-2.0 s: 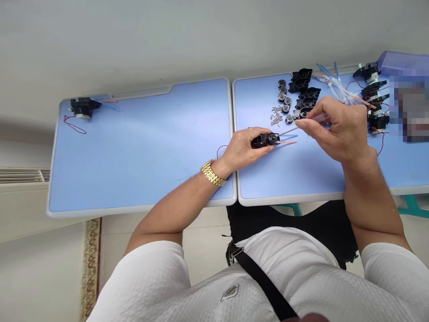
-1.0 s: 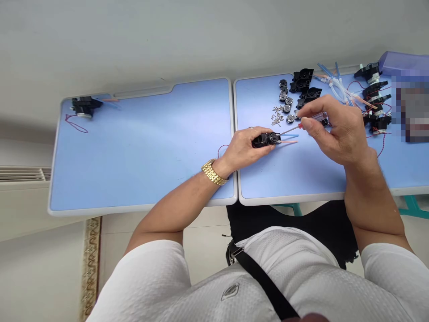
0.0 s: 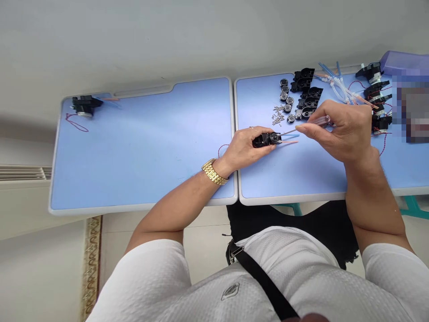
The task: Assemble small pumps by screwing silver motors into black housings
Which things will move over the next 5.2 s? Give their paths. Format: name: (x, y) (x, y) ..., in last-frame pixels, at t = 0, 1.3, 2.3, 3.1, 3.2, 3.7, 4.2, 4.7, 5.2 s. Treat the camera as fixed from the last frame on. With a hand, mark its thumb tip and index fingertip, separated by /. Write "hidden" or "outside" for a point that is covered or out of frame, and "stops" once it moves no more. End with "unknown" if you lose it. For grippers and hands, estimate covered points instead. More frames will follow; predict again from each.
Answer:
screwdriver with clear and red handle: (307, 126) (306, 125) (307, 125) (314, 118) (325, 106) (325, 89) (302, 103) (301, 135) (299, 141)
left hand: (275, 147)/(276, 135) (275, 147)/(275, 134) (274, 147)/(275, 134) (276, 146)/(274, 132) (276, 143)/(272, 129) (276, 147)/(277, 128) (278, 147)/(275, 123) (277, 149)/(275, 129) (277, 149)/(275, 129)
right hand: (291, 127)/(307, 129) (299, 123)/(302, 124) (294, 124)/(310, 127) (306, 115)/(311, 119) (330, 95)/(331, 102) (327, 96)/(343, 99) (302, 118)/(294, 97) (281, 143)/(281, 132) (283, 142)/(280, 134)

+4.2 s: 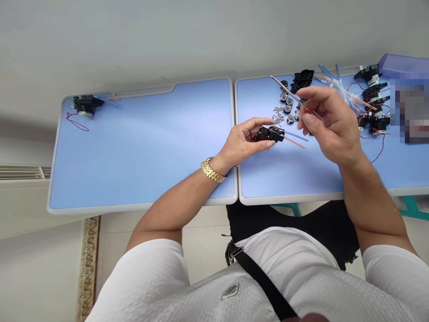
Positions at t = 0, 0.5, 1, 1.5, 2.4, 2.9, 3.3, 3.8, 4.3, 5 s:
black pump assembly with silver motor, red wire and tubes: (271, 134) (271, 135) (273, 136) (276, 127) (281, 129) (277, 139) (277, 140) (275, 143) (299, 112) (335, 75)
screwdriver with clear and red handle: (302, 103) (300, 135) (299, 141) (307, 128) (310, 121) (309, 133) (305, 135) (306, 134) (342, 98) (390, 73)
left hand: (278, 147)/(275, 124) (277, 149)/(275, 129) (277, 149)/(275, 129) (270, 133)/(274, 119) (257, 129)/(271, 125) (272, 145)/(275, 135) (277, 152)/(273, 142) (273, 139)/(272, 145) (262, 133)/(265, 146) (267, 151)/(260, 157)
right hand: (302, 118)/(294, 98) (281, 143)/(281, 132) (283, 142)/(280, 134) (284, 128)/(292, 137) (286, 125)/(313, 140) (284, 139)/(299, 145) (281, 143)/(292, 145) (279, 141)/(294, 145) (311, 104)/(327, 120) (355, 65)/(374, 111)

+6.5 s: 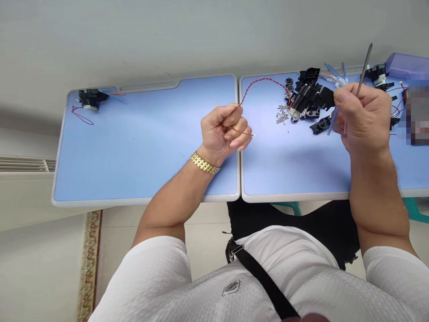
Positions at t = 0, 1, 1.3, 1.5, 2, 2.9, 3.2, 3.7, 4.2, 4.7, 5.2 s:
black pump assembly with silver motor, red wire and tubes: (311, 98) (307, 103) (305, 105) (304, 106) (303, 108) (302, 108) (303, 108) (289, 136) stops
screwdriver with clear and red handle: (360, 84) (354, 89) (351, 91) (351, 92) (347, 93) (348, 93) (349, 93) (322, 125) stops
left hand: (230, 97)/(223, 122) (229, 101)/(218, 126) (235, 106)/(218, 126) (243, 114)/(218, 126) (247, 118)/(223, 128) (265, 126)/(232, 128) (271, 129)/(243, 139) (254, 110)/(239, 115) (263, 115)/(267, 111) (259, 104)/(254, 117) (257, 98)/(248, 118)
right hand: (333, 86)/(331, 112) (327, 91)/(329, 114) (320, 94)/(328, 115) (322, 95)/(326, 115) (320, 100)/(325, 117) (321, 95)/(327, 118) (319, 93)/(325, 117) (294, 130)/(311, 136) (290, 136)/(307, 139) stops

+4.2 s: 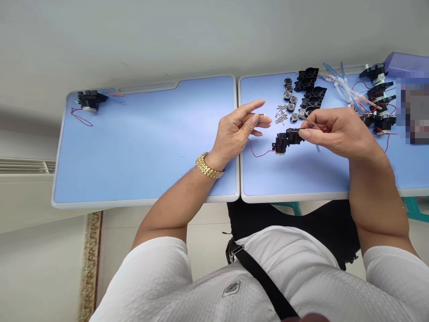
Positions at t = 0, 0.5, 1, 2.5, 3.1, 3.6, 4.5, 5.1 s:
left hand: (262, 116)/(266, 111) (257, 105)/(253, 118) (256, 99)/(247, 118) (247, 93)/(244, 116) (243, 93)/(238, 115) (253, 108)/(257, 106) (277, 144)/(276, 132) (281, 153)/(280, 136)

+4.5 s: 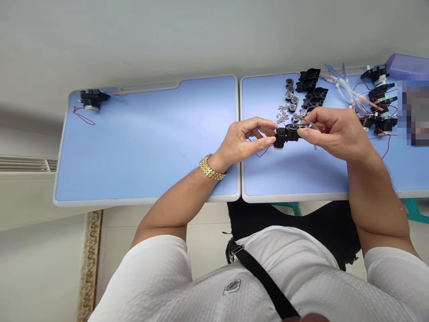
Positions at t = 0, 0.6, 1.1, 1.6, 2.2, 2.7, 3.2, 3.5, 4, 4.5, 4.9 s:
black pump assembly with silver motor, red wire and tubes: (286, 135) (285, 136) (283, 139) (283, 136) (280, 131) (275, 127) (194, 115) (159, 110) (93, 122) (94, 127) (118, 119)
screwdriver with clear and red handle: (320, 128) (317, 131) (315, 128) (324, 124) (360, 88) (363, 85) (342, 97) (339, 99) (334, 103) (334, 102) (330, 106)
left hand: (278, 144)/(277, 132) (282, 154)/(281, 136) (279, 149)/(280, 137) (277, 144)/(278, 132) (274, 141)/(277, 128) (269, 137)/(275, 122) unknown
right hand: (297, 133)/(305, 134) (292, 136)/(300, 137) (289, 133)/(297, 136) (291, 126)/(315, 137) (339, 87)/(331, 113) (345, 83)/(330, 109) (327, 98)/(323, 112) (326, 100)/(326, 116) (319, 100)/(322, 116) (318, 102)/(325, 117) (315, 103)/(319, 117)

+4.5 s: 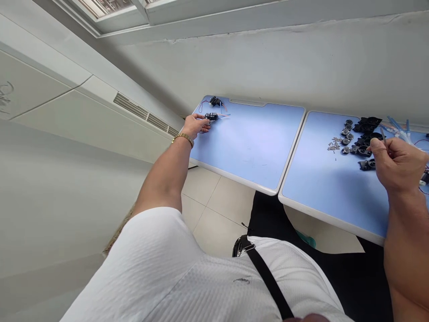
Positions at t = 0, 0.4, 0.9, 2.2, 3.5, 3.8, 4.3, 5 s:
black pump assembly with silver motor, red wire and tubes: (211, 117) (224, 116) hidden (236, 105) stops
screwdriver with clear and red handle: (387, 146) (382, 148) (379, 146) (374, 146) (412, 141) outside outside (426, 135)
left hand: (213, 123)/(204, 118) (225, 120)/(218, 117) unknown
right hand: (371, 141)/(374, 156) (368, 142)/(369, 154) (365, 140)/(370, 156) (363, 146)/(366, 157) (405, 132)/(377, 147) (427, 129)/(387, 144) (418, 131)/(384, 144) (415, 129)/(382, 142)

